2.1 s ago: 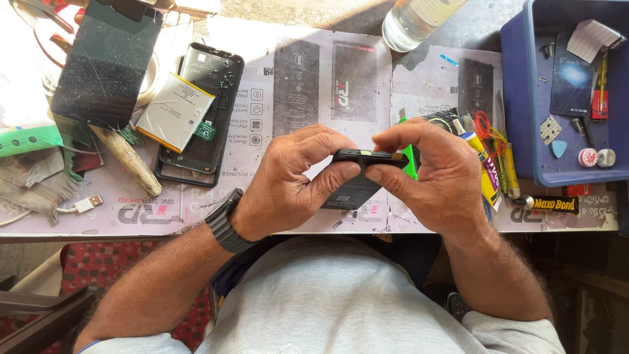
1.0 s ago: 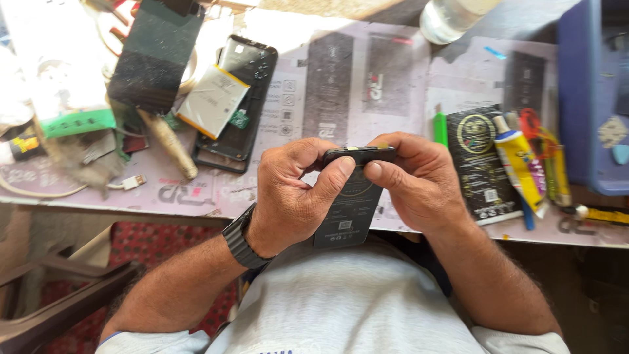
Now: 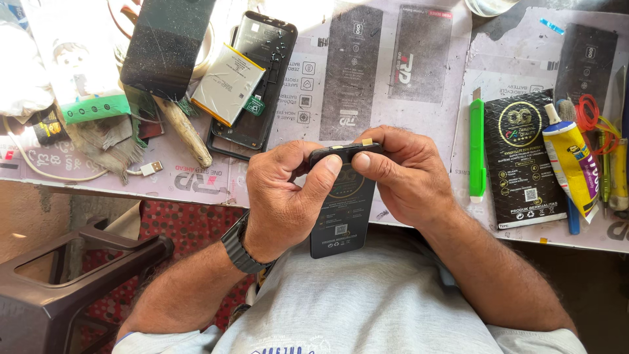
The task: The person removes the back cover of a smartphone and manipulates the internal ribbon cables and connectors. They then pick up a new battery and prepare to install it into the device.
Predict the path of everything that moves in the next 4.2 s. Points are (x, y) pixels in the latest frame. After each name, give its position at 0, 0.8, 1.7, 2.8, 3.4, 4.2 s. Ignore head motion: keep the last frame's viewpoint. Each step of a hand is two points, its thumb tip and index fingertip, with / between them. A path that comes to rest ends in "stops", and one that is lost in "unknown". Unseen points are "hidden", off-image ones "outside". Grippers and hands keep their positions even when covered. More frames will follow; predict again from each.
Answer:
black smartphone with open back: (343, 202) (344, 199) (372, 182) (384, 181) (391, 175) (403, 170)
left hand: (334, 160)/(335, 161) (330, 156)/(333, 159) (374, 147)/(377, 138) (393, 211)/(384, 168) (392, 195)/(376, 174) (366, 181)/(365, 174)
right hand: (366, 159)/(355, 149) (373, 144)/(354, 142) (421, 145)/(404, 130) (418, 177)/(431, 156) (432, 170)/(444, 157) (451, 159)/(461, 148)

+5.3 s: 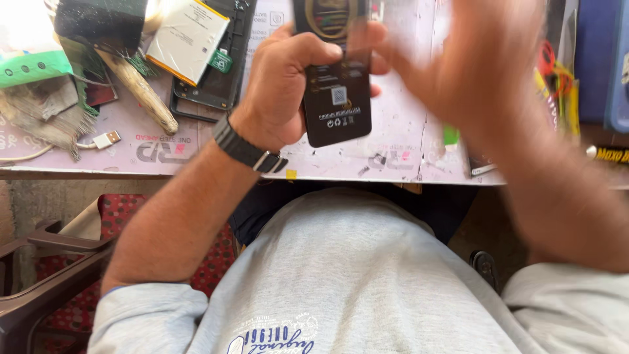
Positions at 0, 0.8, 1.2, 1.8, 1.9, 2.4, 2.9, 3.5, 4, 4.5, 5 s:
black smartphone with open back: (334, 61) (311, 48) (319, 58) (330, 79) (328, 78) (332, 93) (324, 73) (315, 61) (310, 65) (307, 72) (317, 83)
left hand: (333, 44)/(366, 21) (312, 40)/outside (322, 68)/(354, 17) (346, 74)/(353, 27) (342, 75)/(349, 34) (344, 93)/(354, 40) (310, 66)/(338, 15) (282, 48)/(310, 17) (292, 57)/(306, 14) (311, 66)/(307, 22) (329, 89)/(322, 44)

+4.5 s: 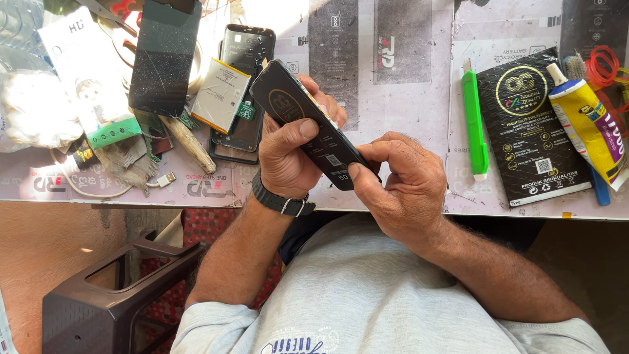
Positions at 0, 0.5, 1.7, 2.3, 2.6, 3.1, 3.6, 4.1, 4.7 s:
black smartphone with open back: (313, 128) (319, 139) (189, 190) (184, 197) (189, 200) (205, 204) (226, 197) (250, 196) (285, 189)
left hand: (312, 126)/(311, 84) (327, 146)/(323, 104) (169, 194)/(167, 158) (165, 199)/(171, 161) (169, 205)/(169, 163) (198, 212)/(188, 172) (239, 205)/(223, 161) (277, 202)/(258, 163) (314, 190)/(299, 152)
right hand: (355, 165)/(354, 156) (356, 164)/(362, 152) (262, 237)/(248, 211) (248, 252)/(235, 224) (248, 247)/(243, 220) (261, 221)/(262, 215) (271, 204)/(272, 201) (272, 192)/(266, 185) (292, 173)/(289, 167)

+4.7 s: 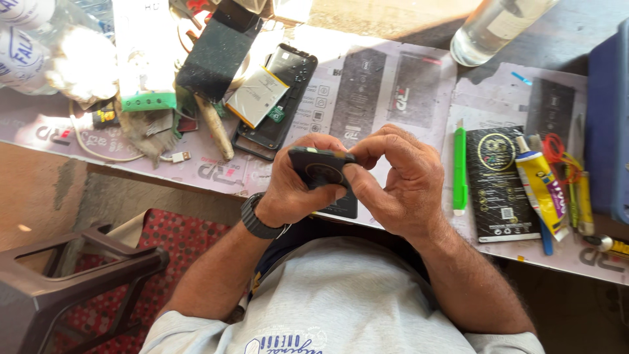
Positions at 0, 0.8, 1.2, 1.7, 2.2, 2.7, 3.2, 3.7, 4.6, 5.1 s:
black smartphone with open back: (328, 180) (364, 168) (387, 155) (420, 144) (419, 147) (412, 154) (403, 159) (381, 173) (367, 183) (373, 182)
left hand: (342, 191)/(342, 155) (361, 148)/(374, 158) (369, 156)/(383, 155) (372, 183)/(381, 170) (374, 187)/(384, 175) (380, 204)/(382, 188) (375, 204)/(372, 192) (351, 191)/(356, 181) (364, 190)/(362, 178) (369, 193)/(364, 181)
right hand: (348, 164)/(351, 156) (399, 153)/(407, 143) (453, 129)/(455, 121) (489, 110)/(481, 102) (481, 109)/(468, 103) (460, 116)/(444, 110) (456, 117)/(440, 115) (420, 167)/(433, 147) (382, 191)/(391, 170) (376, 198)/(385, 177)

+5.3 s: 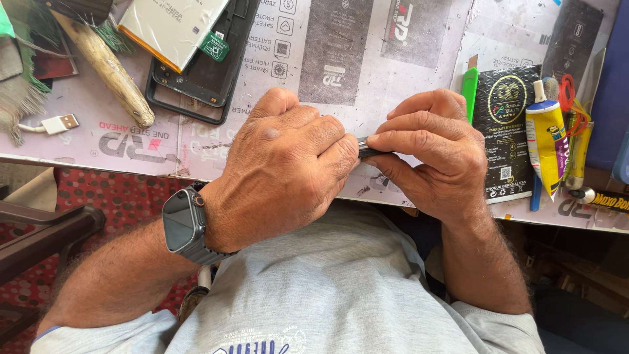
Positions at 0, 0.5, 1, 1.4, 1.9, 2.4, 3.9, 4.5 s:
black smartphone with open back: (361, 148) (365, 148) (366, 148) (374, 148) (383, 139) (421, 86) (356, 74) (373, 131)
left hand: (354, 160)/(344, 158) (352, 160)/(350, 156) (353, 158)/(352, 154) (354, 162)/(354, 152) (367, 152)/(364, 143) (373, 95)/(375, 88) (333, 28)/(378, 18) (362, 89)/(392, 99)
right hand: (359, 163)/(373, 142) (359, 157)/(374, 141) (374, 158)/(391, 140) (387, 159)/(404, 133) (418, 146)/(434, 115) (446, 106)/(469, 43) (347, 181)/(381, 121) (424, 103)/(431, 61)

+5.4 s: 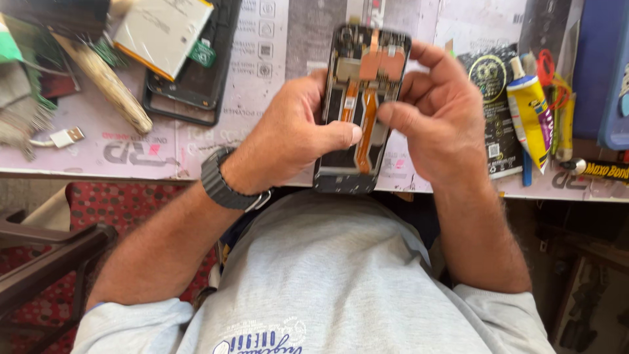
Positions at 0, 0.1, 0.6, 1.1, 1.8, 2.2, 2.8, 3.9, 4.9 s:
left hand: (353, 132)/(361, 98) (356, 133)/(363, 99) (357, 114)/(363, 85) (366, 101)/(370, 78) (362, 101)/(360, 82) (361, 99)/(358, 78) (360, 99)/(356, 59) (358, 95)/(352, 53) (353, 108)/(365, 38)
right hand: (383, 111)/(400, 46) (381, 111)/(399, 49) (371, 120)/(383, 77) (372, 120)/(378, 84) (379, 108)/(380, 78) (382, 100)/(379, 76) (380, 102)/(376, 77) (377, 98)/(375, 73) (376, 98)/(380, 68)

